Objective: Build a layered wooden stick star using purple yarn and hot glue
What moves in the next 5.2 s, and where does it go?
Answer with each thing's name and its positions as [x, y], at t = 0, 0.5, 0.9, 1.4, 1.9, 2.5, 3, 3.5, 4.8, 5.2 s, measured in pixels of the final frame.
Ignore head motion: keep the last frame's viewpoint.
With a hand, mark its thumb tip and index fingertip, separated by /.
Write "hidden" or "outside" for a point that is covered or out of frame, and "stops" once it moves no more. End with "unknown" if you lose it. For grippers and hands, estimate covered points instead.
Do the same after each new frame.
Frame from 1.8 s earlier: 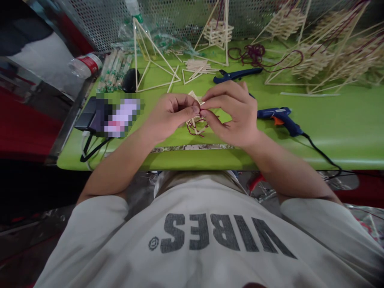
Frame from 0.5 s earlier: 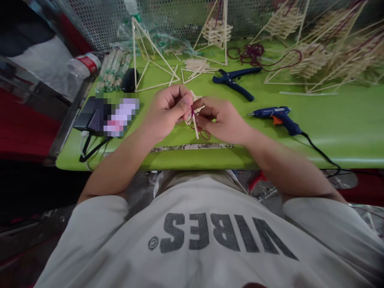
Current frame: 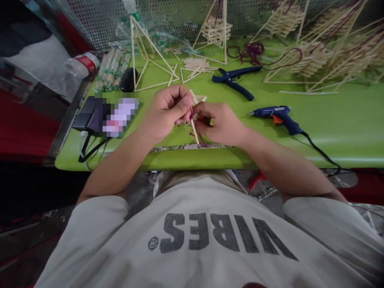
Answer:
small wooden stick triangle with purple yarn ties: [193, 124] [197, 122] [196, 115] [196, 119] [198, 118] [198, 113] [196, 113] stops
left hand: [197, 95]/[188, 109] [200, 100]/[189, 111] [206, 107]/[195, 114] [200, 113]/[193, 118] [201, 123]/[194, 120] [208, 117]/[197, 114] [201, 108]/[198, 106] [195, 103]/[189, 99] [208, 116]/[197, 107] [205, 109]/[197, 114]
right hand: [193, 126]/[190, 122] [197, 115]/[196, 121] [195, 112]/[201, 119] [199, 110]/[202, 117] [204, 108]/[203, 115] [200, 113]/[197, 100] [196, 116]/[201, 116] [199, 115]/[205, 120] [203, 107]/[198, 110] [206, 102]/[204, 107]

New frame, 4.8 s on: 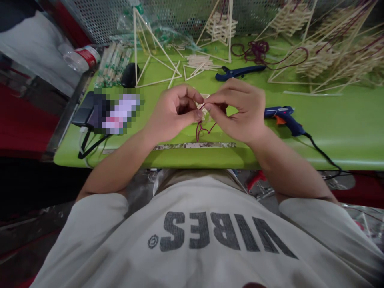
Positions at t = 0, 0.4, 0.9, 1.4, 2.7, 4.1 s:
small wooden stick triangle with purple yarn ties: [200, 110] [199, 108] [195, 110] [195, 110] [205, 119] [206, 117]
left hand: [211, 114]/[201, 105] [209, 107]/[200, 112] [203, 94]/[193, 107] [199, 90]/[191, 102] [211, 111]/[202, 115] [203, 108]/[197, 111]
right hand: [207, 105]/[202, 108] [211, 100]/[208, 105] [212, 101]/[211, 105] [206, 107]/[204, 110] [208, 105]/[204, 107] [206, 105]/[205, 112]

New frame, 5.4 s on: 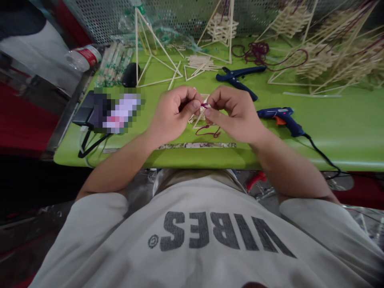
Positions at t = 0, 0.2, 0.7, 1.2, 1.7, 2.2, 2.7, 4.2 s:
small wooden stick triangle with purple yarn ties: [201, 114] [207, 117] [209, 115] [206, 110] [204, 105] [203, 112] [201, 112] [215, 113]
left hand: [209, 98]/[200, 108] [211, 103]/[201, 111] [214, 116]/[204, 118] [213, 107]/[206, 113] [208, 101]/[202, 108] [208, 96]/[195, 105] [203, 96]/[191, 104] [207, 115]/[199, 126]
right hand: [200, 114]/[210, 115] [204, 108]/[210, 111] [208, 98]/[211, 106] [212, 99]/[212, 93] [207, 112]/[201, 106] [207, 109]/[207, 109] [209, 109]/[210, 108] [217, 95]/[221, 98]

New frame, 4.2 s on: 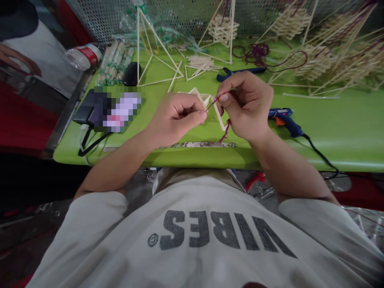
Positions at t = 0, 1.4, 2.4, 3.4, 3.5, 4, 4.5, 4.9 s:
small wooden stick triangle with purple yarn ties: [216, 112] [208, 112] [210, 113] [206, 111] [206, 111] [208, 115] stops
left hand: [209, 114]/[200, 125] [206, 110]/[205, 119] [205, 112]/[204, 118] [219, 122]/[203, 123] [219, 122]/[202, 124] [220, 123]/[202, 124] [212, 111]/[201, 120] [214, 113]/[202, 122]
right hand: [218, 94]/[222, 97] [211, 104]/[208, 109] [211, 105]/[209, 109] [212, 112]/[210, 107] [211, 115]/[209, 111] [210, 113]/[209, 113] [214, 106]/[214, 106] [216, 105]/[214, 106]

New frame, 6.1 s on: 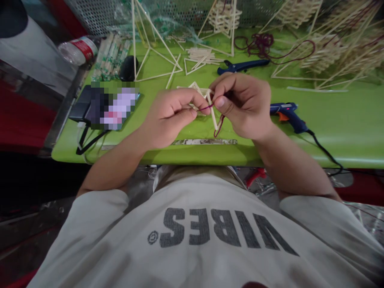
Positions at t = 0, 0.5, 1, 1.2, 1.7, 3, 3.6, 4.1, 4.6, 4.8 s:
small wooden stick triangle with purple yarn ties: [212, 110] [212, 110] [215, 105] [215, 102] [210, 105] [216, 88] [216, 84] [207, 87] [212, 104] [214, 115]
left hand: [206, 115]/[208, 117] [206, 114]/[209, 116] [210, 112]/[209, 107] [208, 106]/[202, 89] [211, 100]/[207, 104] [216, 99]/[204, 108] [208, 90]/[201, 107] [193, 78]/[195, 94] [204, 91]/[197, 105] [205, 102]/[202, 112]
right hand: [217, 108]/[214, 102] [218, 107]/[215, 102] [219, 102]/[221, 92] [222, 94]/[223, 89] [215, 94]/[216, 94] [229, 77]/[220, 81] [236, 70]/[227, 80] [215, 94]/[219, 95] [205, 102]/[204, 94] [205, 104]/[208, 103]

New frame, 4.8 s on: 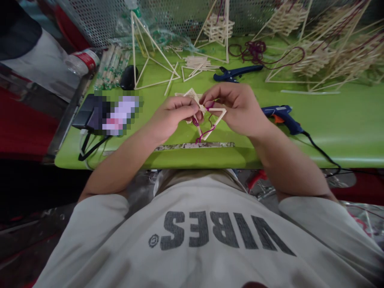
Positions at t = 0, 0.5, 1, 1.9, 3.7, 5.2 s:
small wooden stick triangle with purple yarn ties: [210, 120] [207, 117] [205, 96] [196, 86] [212, 96] [221, 104]
blue hot glue gun: [280, 115] [280, 115] [280, 115] [280, 115] [266, 110] [258, 120]
left hand: [201, 108]/[199, 117] [204, 105]/[199, 116] [196, 89]/[195, 104] [179, 82]/[187, 80] [201, 103]/[199, 107] [207, 112]/[206, 114]
right hand: [200, 110]/[205, 108] [215, 104]/[218, 105] [206, 132]/[205, 134] [302, 115]/[305, 110] [236, 126]/[234, 120] [233, 132]/[236, 125]

